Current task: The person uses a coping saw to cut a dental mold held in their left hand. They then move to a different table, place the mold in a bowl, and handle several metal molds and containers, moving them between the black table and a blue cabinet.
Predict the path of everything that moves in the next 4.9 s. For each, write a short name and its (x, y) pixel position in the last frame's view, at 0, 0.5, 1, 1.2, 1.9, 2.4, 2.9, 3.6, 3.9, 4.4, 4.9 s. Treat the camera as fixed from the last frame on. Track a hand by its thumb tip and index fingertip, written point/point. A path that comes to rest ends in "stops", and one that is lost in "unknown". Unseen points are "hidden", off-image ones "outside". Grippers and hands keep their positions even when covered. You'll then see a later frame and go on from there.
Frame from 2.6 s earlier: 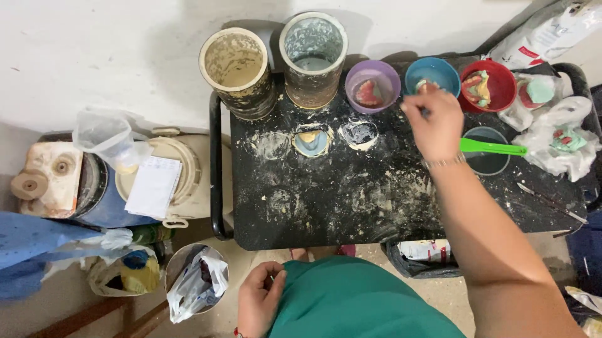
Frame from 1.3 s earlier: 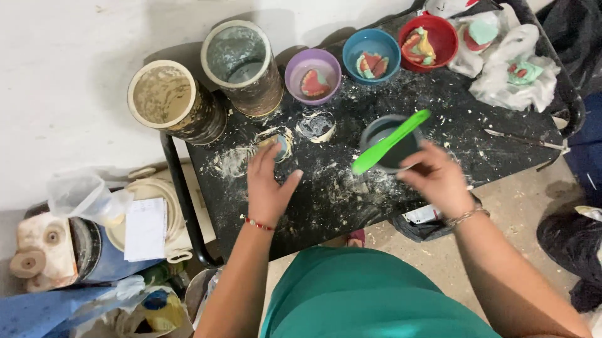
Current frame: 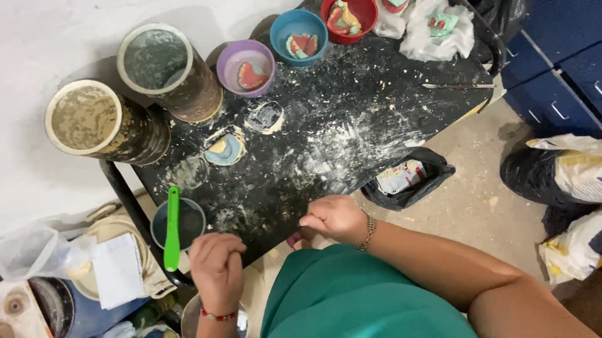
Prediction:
left hand: (230, 246)/(244, 250) (350, 254)/(349, 250) (372, 261)/(368, 253) (380, 254)/(379, 251) (559, 179)/(559, 154) (512, 169)/(503, 164) (494, 163)/(486, 157) (334, 247)/(355, 263) (321, 309)/(330, 263) (305, 300)/(288, 293) (327, 205)/(325, 198)
right hand: (302, 221)/(319, 224) (280, 232)/(262, 191) (386, 127)/(410, 99) (442, 127)/(470, 106) (560, 148)/(513, 142) (601, 181)/(553, 155) (463, 193)/(463, 177) (384, 212)/(394, 211) (371, 306)/(339, 304) (359, 191)/(347, 193) (316, 35)/(309, 34)

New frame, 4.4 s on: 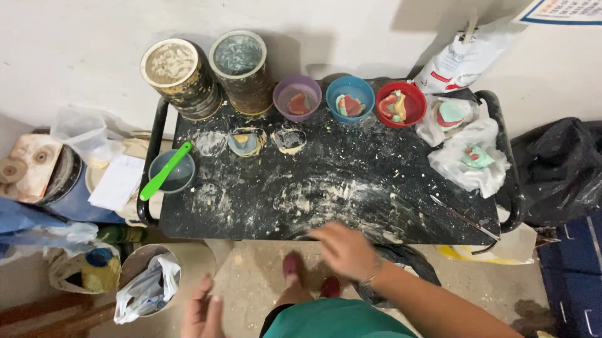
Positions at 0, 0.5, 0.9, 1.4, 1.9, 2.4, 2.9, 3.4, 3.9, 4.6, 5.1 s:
U-shaped denture with green impression lining: (344, 106) (344, 106) (344, 113) (363, 80) (358, 96) (344, 110) (343, 106) (346, 101) (350, 90) stops
left hand: (217, 297)/(209, 281) (289, 234)/(293, 228) (278, 222)/(283, 216) (278, 223)/(284, 218) (280, 229)/(284, 221) (276, 232)/(280, 223) (275, 234)/(278, 224) (274, 232)/(277, 223) (276, 229)/(281, 223) (280, 233)/(284, 226) (281, 233)/(285, 224)
right hand: (320, 241)/(309, 235) (367, 103)/(362, 100) (346, 109)/(338, 111) (371, 75)/(368, 63) (362, 91)/(358, 79) (350, 104)/(339, 96) (349, 104)/(360, 105) (357, 97)/(362, 96) (393, 73)/(396, 74) (400, 105)/(400, 98) (408, 101)/(408, 94)

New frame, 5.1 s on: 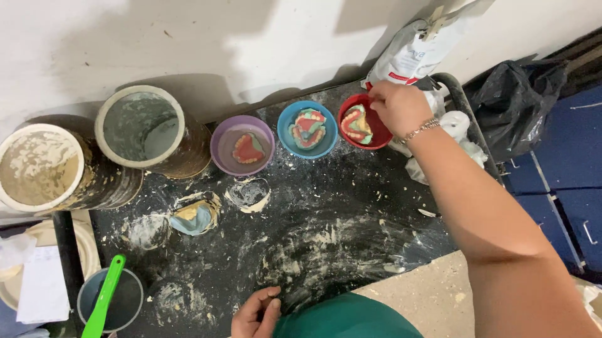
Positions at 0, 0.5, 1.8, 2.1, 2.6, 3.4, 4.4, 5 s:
denture on yellow and green mold: (357, 125) (355, 122) (369, 124) (366, 122) (367, 124) (361, 123) (366, 125) (366, 125)
left hand: (279, 304)/(279, 288) (281, 302)/(281, 285) (282, 298)/(286, 289) (285, 300)/(288, 287) (284, 300)/(289, 290) (287, 309)/(290, 299) outside outside
right hand: (373, 108)/(370, 99) (367, 140)/(360, 130) (379, 122)/(376, 107) (376, 116)/(366, 106) (391, 102)/(383, 96) (374, 111)/(371, 104) (467, 295)/(459, 275) (410, 291)/(434, 300)

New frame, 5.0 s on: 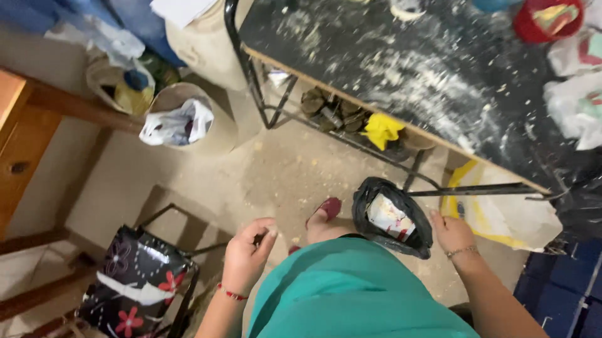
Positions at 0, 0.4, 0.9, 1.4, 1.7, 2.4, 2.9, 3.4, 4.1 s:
metal flask clamp: hidden hidden hidden hidden (360, 152) (416, 44) (422, 60) (418, 68) (416, 62)
brass dental flask upper half: hidden hidden hidden hidden (351, 151) (399, 71) (412, 60) (421, 79) (418, 83)
left hand: (273, 235)/(275, 225) (204, 326)/(210, 320) (239, 310)/(225, 294) (269, 283)/(259, 270) (269, 246)/(264, 234) (407, 102)/(402, 45) (411, 84)/(423, 50) (412, 88)/(423, 51) (414, 88)/(415, 64)
right hand: (432, 213)/(443, 238) (412, 229)/(405, 234) (359, 132)/(361, 132) (339, 118)/(341, 120) (367, 148)/(368, 163) (402, 49)/(411, 66) (400, 51)/(431, 67) (446, 58)/(449, 50) (430, 9)/(452, 54)

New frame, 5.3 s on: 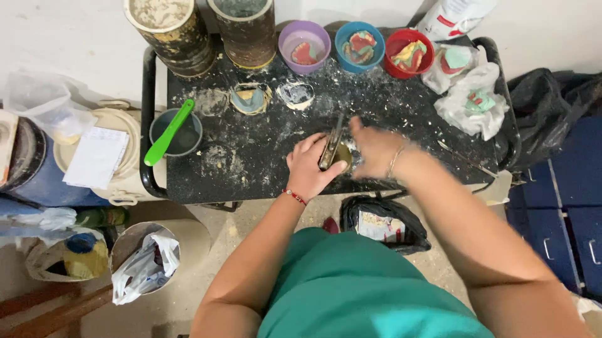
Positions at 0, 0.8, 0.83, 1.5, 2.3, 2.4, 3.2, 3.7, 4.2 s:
metal flask clamp: (331, 146) (232, 185) (230, 190) (281, 221) (525, 271) (558, 277) outside outside outside
brass dental flask upper half: (340, 156) (312, 160) (311, 160) (515, 215) outside outside outside outside outside
left hand: (343, 164)/(331, 138) (250, 190)/(238, 179) (248, 198)/(236, 188) (290, 238)/(286, 223) (538, 299)/(525, 280) (566, 304)/(558, 289) outside outside outside
right hand: (356, 167)/(359, 115) (313, 185)/(308, 136) (312, 188)/(305, 135) (524, 234)/(520, 187) outside outside outside outside outside

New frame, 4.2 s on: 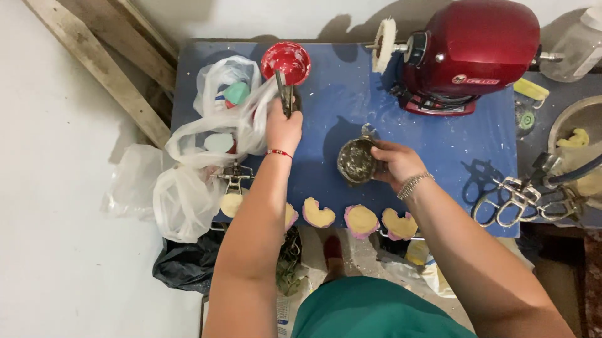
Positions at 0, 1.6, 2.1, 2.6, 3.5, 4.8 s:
metal flask clamp: (288, 97) (275, 126) (275, 126) hidden hidden hidden
brass dental flask upper half: (358, 160) (316, 136) (316, 136) hidden hidden hidden
left hand: (300, 117)/(293, 105) (314, 228)/(299, 201) outside outside outside unknown
right hand: (367, 148)/(371, 141) (393, 220)/(380, 219) outside outside outside outside

